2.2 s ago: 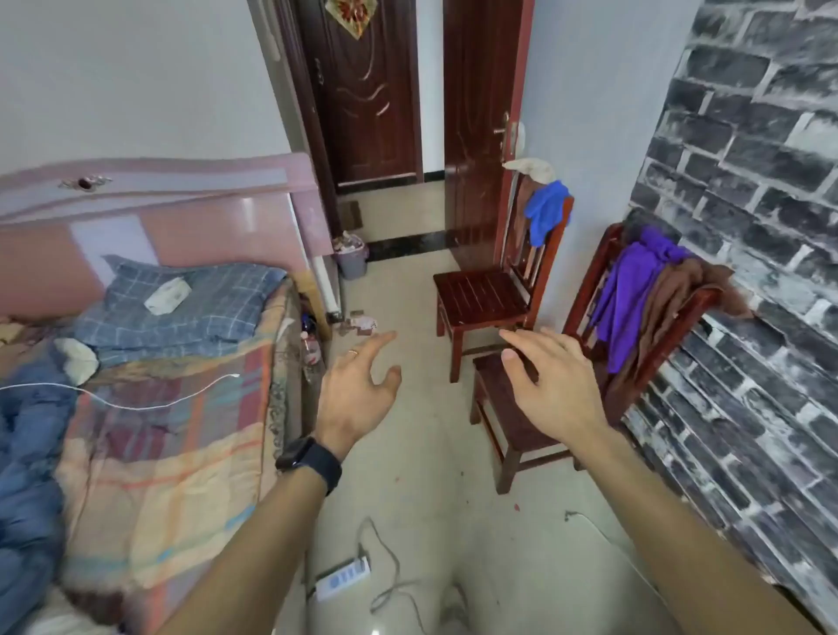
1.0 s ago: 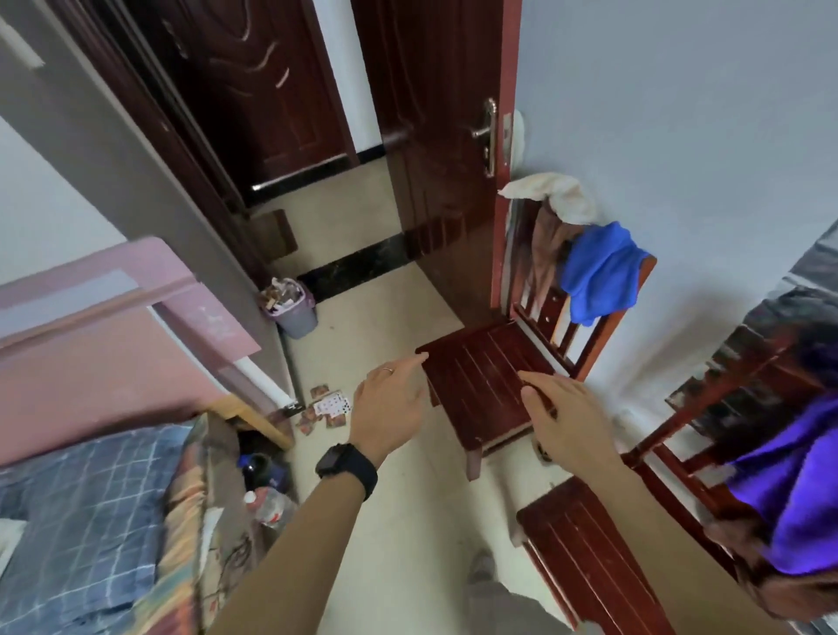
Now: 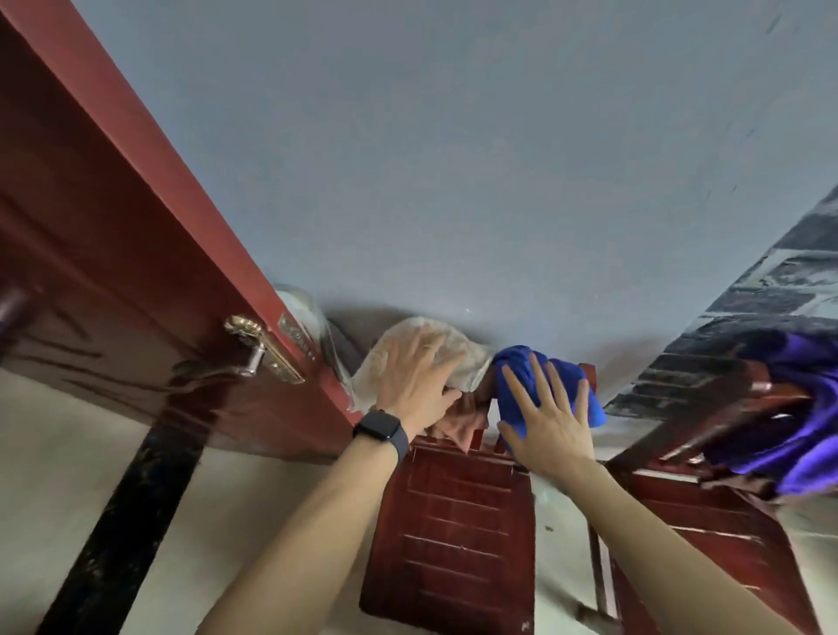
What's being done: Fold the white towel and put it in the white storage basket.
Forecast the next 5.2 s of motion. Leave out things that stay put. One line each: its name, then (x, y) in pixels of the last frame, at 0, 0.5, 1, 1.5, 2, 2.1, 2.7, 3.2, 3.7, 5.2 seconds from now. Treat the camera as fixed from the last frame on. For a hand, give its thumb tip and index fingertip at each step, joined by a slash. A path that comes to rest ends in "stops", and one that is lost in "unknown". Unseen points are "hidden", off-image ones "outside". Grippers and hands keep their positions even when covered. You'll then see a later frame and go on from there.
white towel with orange pattern: (422, 356) (441, 327) (470, 373) outside outside outside outside outside outside (440, 505)
left hand: (456, 385)/(461, 354) (436, 270)/(432, 268) (414, 22)/(412, 106) (328, 466)/(331, 486) (464, 606)/(463, 567) (425, 574)/(429, 550) (433, 629)/(436, 608) outside (542, 613)/(538, 619) (389, 530)/(366, 519)
right hand: (502, 424)/(512, 374) (510, 412)/(516, 364) (553, 296)/(571, 305) (550, 618)/(553, 605) (456, 632)/outside (448, 624)/outside outside outside (692, 623)/(654, 615) (480, 557)/(495, 568)

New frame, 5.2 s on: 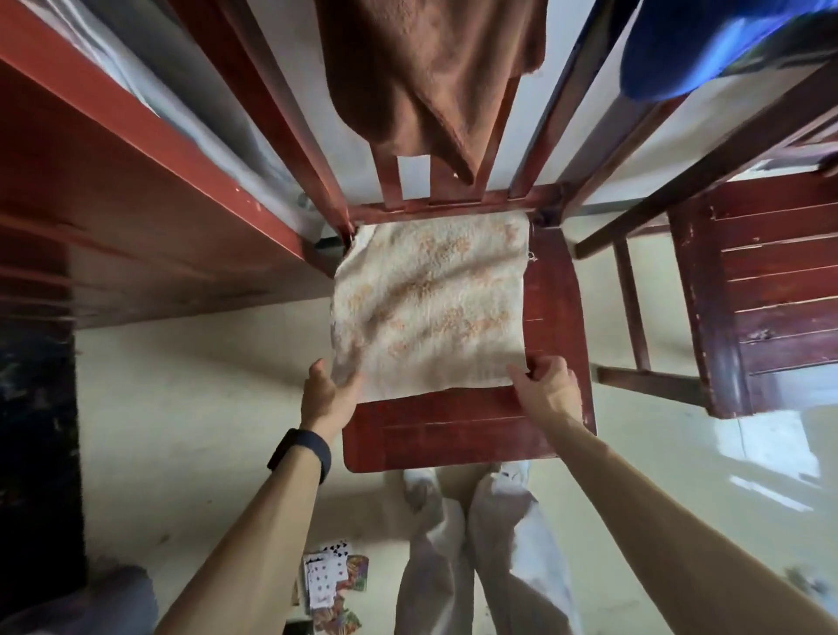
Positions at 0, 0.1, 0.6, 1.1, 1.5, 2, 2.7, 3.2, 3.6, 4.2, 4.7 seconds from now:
white towel with orange pattern: (432, 308) (430, 304) (447, 309) (449, 313) (448, 311) (449, 309) (448, 308) (452, 316) (451, 307) (485, 378) (608, 556)
left hand: (362, 364)/(322, 359) (356, 360)/(335, 367) (354, 377)/(348, 396) (375, 411)/(358, 407) (364, 400)/(364, 407) (358, 400)/(347, 398) (343, 403)/(340, 400) (364, 428)/(383, 414) (365, 401)/(357, 400) (309, 383)/(309, 381) (144, 454)/(154, 428)
right hand: (512, 360)/(533, 366) (508, 351)/(529, 361) (575, 377)/(588, 383) (543, 385)/(557, 392) (539, 382)/(548, 381) (541, 383)/(549, 398) (552, 389)/(561, 386) (561, 394)/(553, 390) (551, 396)/(548, 386) (664, 373)/(668, 381) outside

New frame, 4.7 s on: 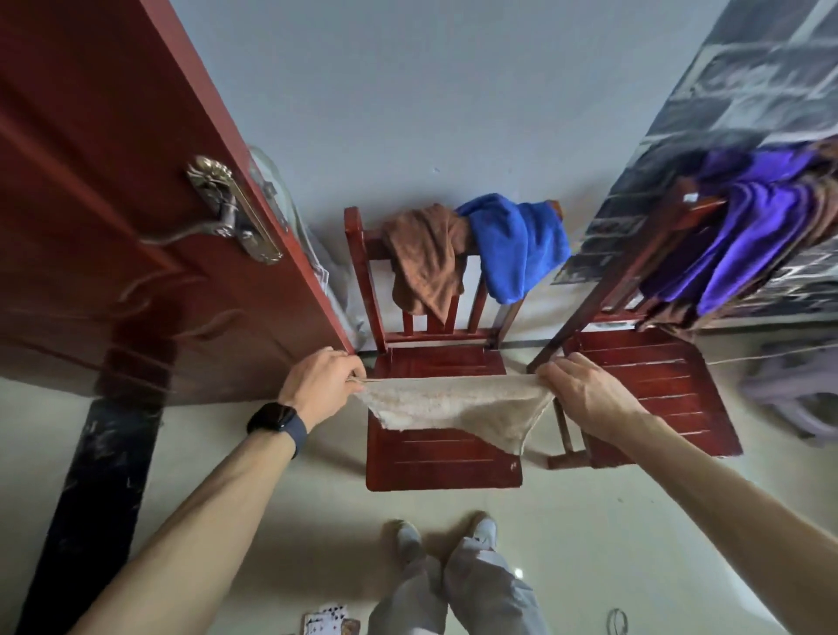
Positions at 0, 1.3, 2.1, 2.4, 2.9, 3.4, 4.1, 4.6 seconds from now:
white towel with orange pattern: (456, 406) (443, 397) (440, 437) (440, 435) (441, 432) stops
left hand: (364, 377)/(363, 375) (379, 447)/(380, 441) (386, 419)/(384, 426) (383, 411)/(384, 423) (382, 405)/(376, 414) (420, 408)/(418, 405) (431, 434)/(425, 414) (425, 414)/(420, 391)
right hand: (558, 379)/(549, 378) (531, 444)/(526, 435) (495, 408)/(500, 415) (491, 398)/(496, 407) (494, 396)/(498, 400) (456, 407)/(457, 401) (447, 427)/(450, 412) (471, 430)/(484, 409)

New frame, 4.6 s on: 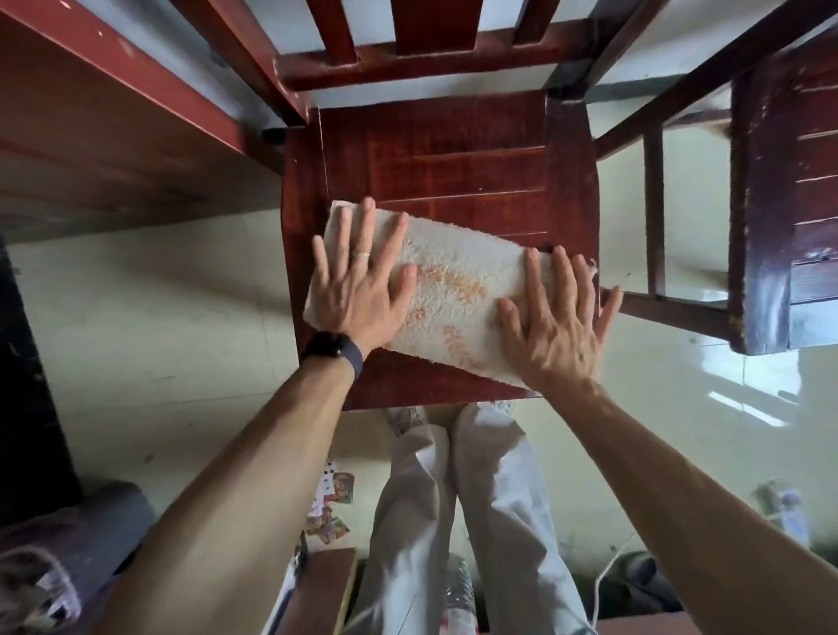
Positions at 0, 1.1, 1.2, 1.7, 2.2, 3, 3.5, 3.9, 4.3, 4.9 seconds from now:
white towel with orange pattern: (449, 296) (449, 305) (460, 333) (468, 311) (465, 286) (463, 286) (469, 298) (810, 482) hidden hidden
left hand: (409, 270)/(396, 218) (429, 403)/(404, 411) (424, 421)/(400, 430) (414, 345)/(403, 347) (395, 235)/(393, 262) (446, 277)/(438, 222) (437, 291)/(421, 295) (711, 455)/(635, 378) unknown
right hand: (508, 301)/(539, 254) (520, 397)/(532, 397) (524, 431)/(546, 423) (543, 328)/(533, 331) (530, 219)/(523, 247) (481, 284)/(509, 235) (505, 281)/(513, 288) outside unknown

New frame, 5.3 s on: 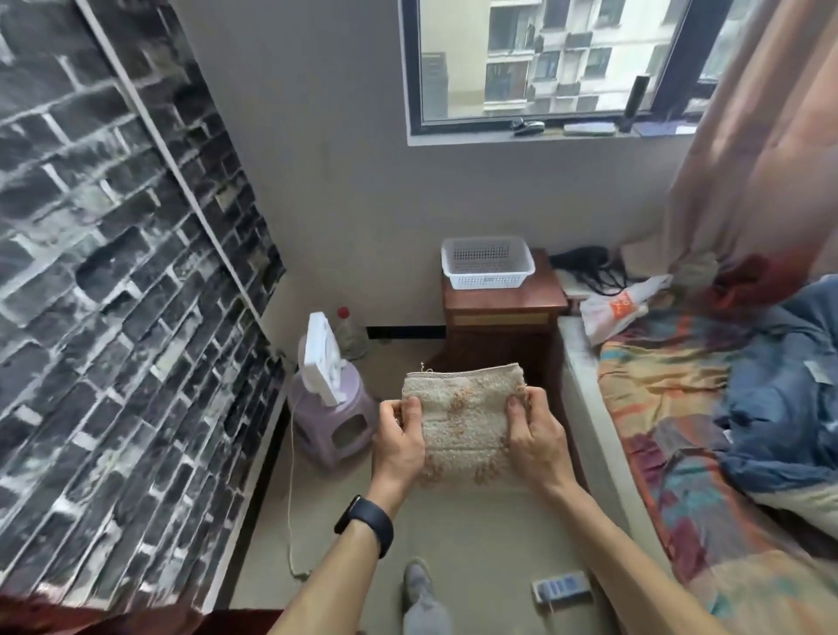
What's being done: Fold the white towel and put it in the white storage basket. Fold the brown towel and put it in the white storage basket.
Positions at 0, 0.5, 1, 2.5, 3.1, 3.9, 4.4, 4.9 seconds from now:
white towel with orange pattern: (465, 427) (469, 271) (493, 252) (474, 265) (471, 252) hidden hidden hidden
left hand: (413, 396)/(410, 418) (437, 252)/(435, 266) (469, 235)/(466, 248) (448, 257)/(439, 251) (449, 251)/(434, 243) (374, 311)/(349, 314) (315, 559)/(272, 610) outside
right hand: (514, 399)/(514, 408) (502, 251)/(499, 259) (518, 238)/(517, 246) (459, 267)/(461, 260) (465, 255)/(463, 249) (382, 239)/(372, 253) (286, 407)/(265, 442) outside

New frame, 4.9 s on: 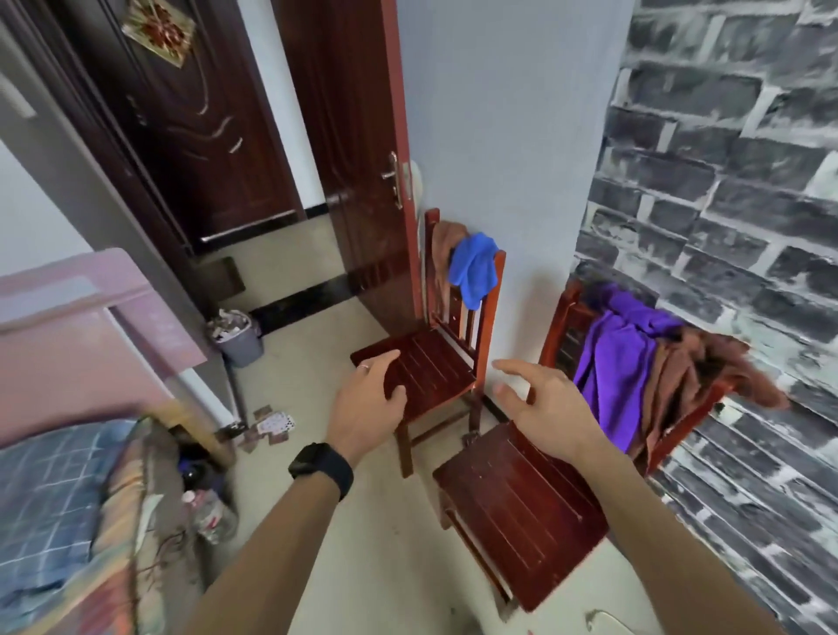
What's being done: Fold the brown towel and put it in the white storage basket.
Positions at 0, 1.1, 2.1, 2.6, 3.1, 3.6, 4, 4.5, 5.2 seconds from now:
brown towel: (445, 251) (445, 251) (439, 235) (405, 169) (386, 220) (397, 238) (389, 232) (390, 244) (391, 244)
left hand: (402, 383)/(396, 348) (340, 242)/(348, 228) (411, 224)/(430, 206) (400, 139)/(411, 144) (396, 180)/(407, 190) (395, 198)/(395, 205) (404, 184)/(408, 195) (388, 188)/(386, 182) (386, 201)/(389, 195)
right hand: (500, 386)/(494, 365) (386, 255)/(396, 251) (445, 221)/(452, 218) (403, 150)/(410, 143) (389, 203)/(391, 211) (402, 222)/(403, 231) (386, 235)/(385, 244) (391, 263)/(384, 280) (421, 252)/(407, 263)

